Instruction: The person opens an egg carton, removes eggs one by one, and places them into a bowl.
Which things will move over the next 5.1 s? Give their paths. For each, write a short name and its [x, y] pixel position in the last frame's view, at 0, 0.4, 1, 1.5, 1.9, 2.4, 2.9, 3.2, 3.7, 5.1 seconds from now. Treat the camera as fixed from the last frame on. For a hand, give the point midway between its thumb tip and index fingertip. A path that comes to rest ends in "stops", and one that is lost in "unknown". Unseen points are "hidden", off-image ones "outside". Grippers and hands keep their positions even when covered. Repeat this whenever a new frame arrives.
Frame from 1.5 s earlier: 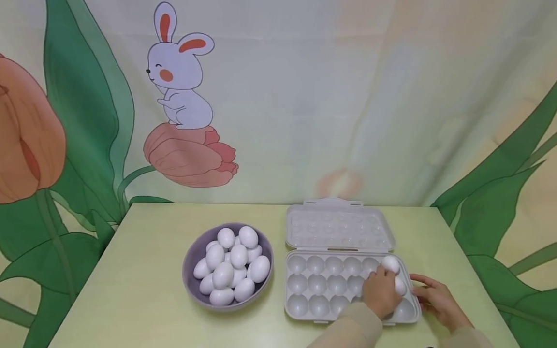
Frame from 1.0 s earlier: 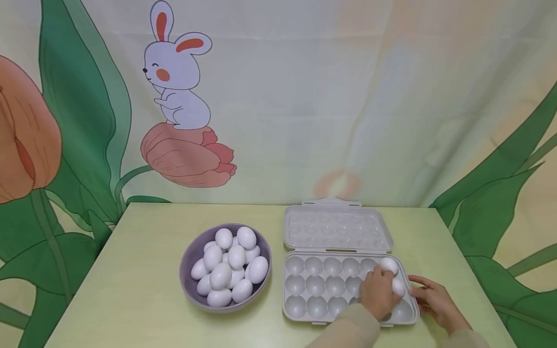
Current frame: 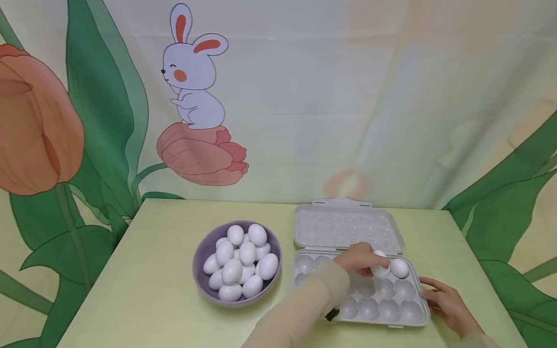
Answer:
white egg: [379, 264] [340, 247] [256, 237] [229, 262] [219, 271] [212, 274] [212, 279] stops
left hand: [363, 255] [327, 239] [248, 243] [228, 256] [217, 261] [212, 262] [211, 266] [211, 266] [212, 266] [241, 236]

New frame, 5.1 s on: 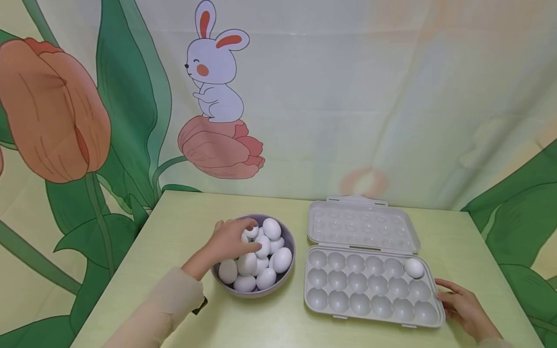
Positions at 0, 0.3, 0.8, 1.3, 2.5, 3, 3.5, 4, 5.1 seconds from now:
white egg: [414, 268] [414, 268] [414, 268] [414, 268] [419, 273] [419, 271] [417, 271] [415, 253] [300, 218]
left hand: [256, 230] [303, 224] [370, 245] [384, 247] [401, 258] [398, 259] [397, 259] [396, 244] [294, 212]

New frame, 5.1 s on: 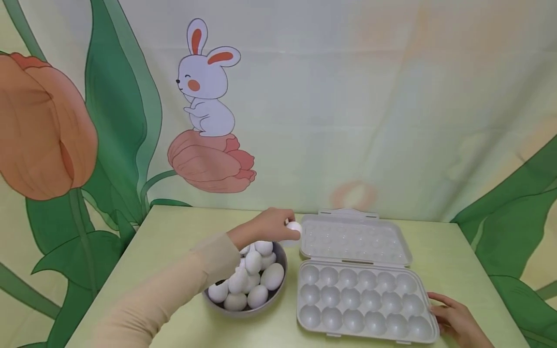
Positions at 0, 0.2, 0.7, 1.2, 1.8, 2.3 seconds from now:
white egg: [292, 231] [269, 238] [252, 259] [254, 265] [257, 272] [256, 272]
left hand: [287, 225] [266, 230] [250, 249] [252, 256] [253, 262] [253, 262]

